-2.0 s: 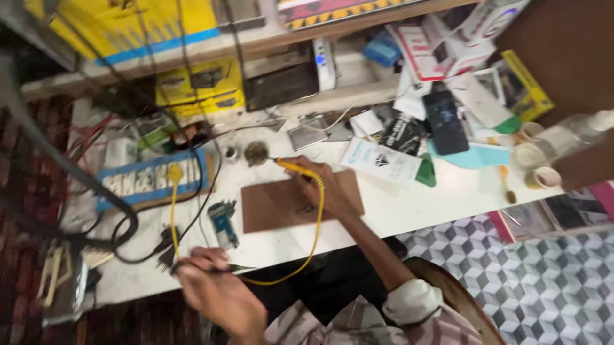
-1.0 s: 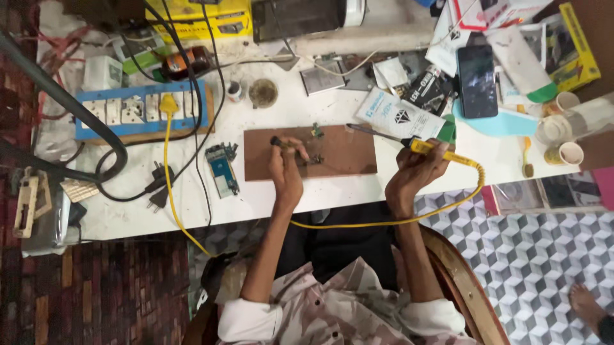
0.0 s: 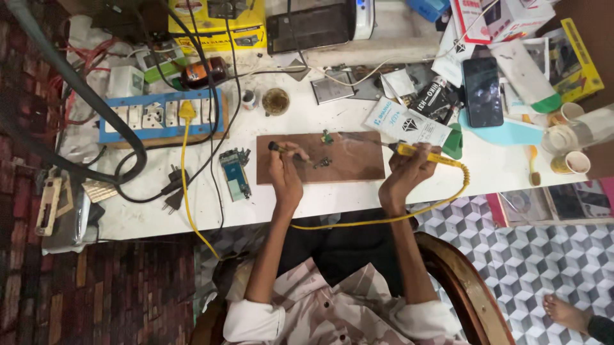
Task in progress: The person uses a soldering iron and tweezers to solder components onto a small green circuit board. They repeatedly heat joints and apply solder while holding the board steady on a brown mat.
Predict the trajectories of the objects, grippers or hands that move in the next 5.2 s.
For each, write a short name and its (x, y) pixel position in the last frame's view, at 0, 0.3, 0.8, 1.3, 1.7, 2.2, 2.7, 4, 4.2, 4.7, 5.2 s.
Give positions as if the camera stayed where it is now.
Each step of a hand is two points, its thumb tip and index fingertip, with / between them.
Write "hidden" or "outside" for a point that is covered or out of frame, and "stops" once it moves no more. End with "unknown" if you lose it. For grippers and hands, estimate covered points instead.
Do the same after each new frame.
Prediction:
yellow soldering iron: (405, 149) (393, 144) (395, 155) (397, 150) (395, 143) (389, 147) (391, 149) (390, 149) (388, 150) (377, 145) (351, 142)
black pen-shaped hand tool: (285, 150) (290, 143) (298, 146) (301, 144) (292, 145) (297, 141) (302, 143) stops
left hand: (288, 148)/(295, 146) (292, 141)/(301, 142) (298, 144)/(309, 143) (299, 143)/(309, 143) (292, 143)/(303, 143) (290, 136)/(305, 138) (300, 139)/(313, 142) stops
right hand: (428, 143)/(415, 150) (418, 135)/(405, 141) (423, 145)/(405, 153) (425, 143)/(406, 150) (424, 135)/(405, 143) (421, 135)/(401, 142) (424, 136)/(402, 145) (422, 134)/(401, 147) (422, 134)/(400, 146) (401, 120)/(387, 139) (347, 125)/(353, 141)

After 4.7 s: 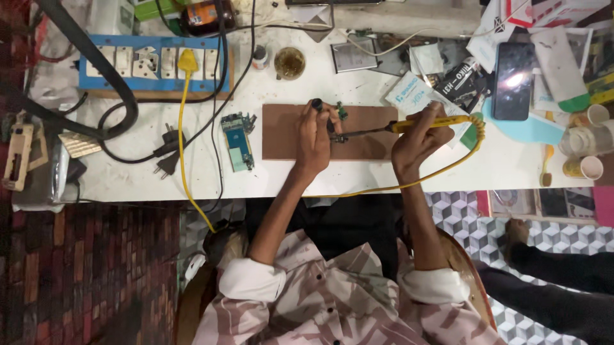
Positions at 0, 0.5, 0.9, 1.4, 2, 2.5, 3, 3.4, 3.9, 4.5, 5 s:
yellow soldering iron: (403, 127) (381, 121) (376, 120) (374, 135) (391, 140) (417, 128) (415, 130) (411, 128) (410, 123) (415, 134) (413, 132)
right hand: (436, 102)/(413, 121) (381, 101)/(383, 120) (365, 103)/(374, 117) (363, 128)/(375, 131) (386, 132)/(394, 134) (438, 120)/(428, 124) (434, 121)/(424, 125) (433, 118)/(421, 124) (430, 109)/(423, 116) (438, 124)/(426, 128) (437, 121)/(424, 126)

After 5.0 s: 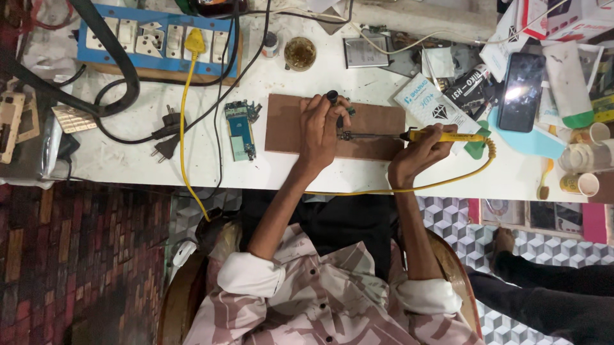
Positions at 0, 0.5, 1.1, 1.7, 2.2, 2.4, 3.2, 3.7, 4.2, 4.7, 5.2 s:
yellow soldering iron: (417, 136) (414, 136) (400, 124) (391, 118) (386, 115) (389, 112) (403, 121) (443, 113) (378, 60) (358, 77) (355, 75)
right hand: (443, 127)/(429, 132) (438, 122)/(428, 132) (406, 108)/(407, 115) (381, 108)/(394, 114) (375, 100)/(391, 116) (372, 101)/(395, 115) (404, 104)/(410, 119) (450, 112)/(445, 113) (380, 65)/(383, 59) (353, 85)/(353, 73) (353, 82)/(352, 70)

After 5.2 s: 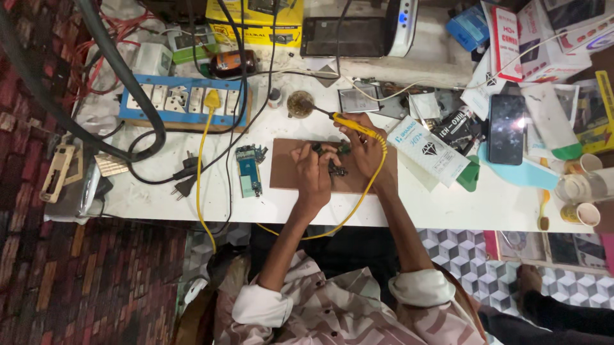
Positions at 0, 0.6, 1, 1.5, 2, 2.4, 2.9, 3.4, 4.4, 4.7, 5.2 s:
yellow soldering iron: (345, 122) (344, 121) (341, 123) (335, 129) (330, 131) (330, 133) (331, 131) (330, 134) (331, 133) (357, 124) (396, 155)
black pen-shaped hand tool: (323, 155) (323, 153) (322, 154) (323, 156) (323, 155) (322, 156) (321, 155) (321, 155) (323, 154) (324, 156) (310, 153)
left hand: (328, 152)/(333, 156) (328, 152)/(332, 154) (327, 151)/(333, 152) (327, 152)/(332, 153) (327, 153)/(334, 153) (327, 155)/(333, 154) (326, 154)/(331, 156) (326, 153)/(330, 156) (325, 152)/(331, 152) (327, 152)/(331, 154) (307, 151)/(319, 150)
right hand: (344, 128)/(343, 118) (346, 129)/(340, 116) (345, 131)/(339, 119) (343, 135)/(332, 120) (337, 149)/(327, 123) (332, 151)/(329, 127) (336, 144)/(333, 127) (332, 146)/(330, 126) (333, 147)/(333, 124) (369, 131)/(363, 124) (420, 171)/(400, 160)

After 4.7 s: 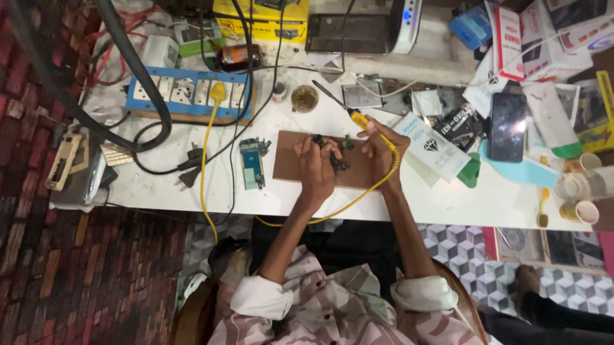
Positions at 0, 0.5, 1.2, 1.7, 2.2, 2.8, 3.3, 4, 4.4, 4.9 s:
yellow soldering iron: (359, 118) (396, 150) (432, 170) (418, 154) (405, 164) stops
black pen-shaped hand tool: (325, 149) (311, 146) (303, 137) (311, 139) (311, 141) (318, 143) stops
left hand: (328, 145)/(332, 148) (308, 144)/(321, 143) (299, 133)/(311, 137) (309, 135)/(320, 139) (311, 137)/(322, 140) (318, 139)/(326, 143) (318, 145)/(328, 143) (317, 145)/(326, 142) (315, 145)/(324, 139) (318, 146)/(326, 148)
right hand: (371, 125)/(365, 118) (420, 166)/(401, 155) (464, 185)/(438, 170) (450, 148)/(427, 155) (436, 154)/(415, 162) (436, 154)/(416, 165) (437, 153)/(415, 162) (437, 153)/(416, 164) (434, 154)/(410, 163) (432, 152)/(408, 163)

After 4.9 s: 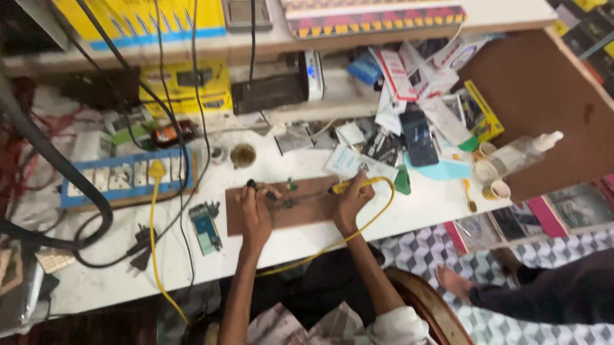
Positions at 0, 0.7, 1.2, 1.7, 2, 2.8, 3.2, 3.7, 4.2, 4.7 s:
yellow soldering iron: (342, 187) (326, 178) (320, 175) (320, 177) (316, 174) (317, 172) (318, 182) (334, 174) (310, 144) (285, 158)
right hand: (363, 171)/(347, 186) (338, 158)/(334, 179) (321, 163)/(323, 170) (318, 163)/(316, 162) (312, 160)/(319, 173) (313, 159)/(317, 163) (319, 166)/(323, 180) (346, 166)/(339, 174) (317, 147)/(313, 142) (289, 165)/(284, 157)

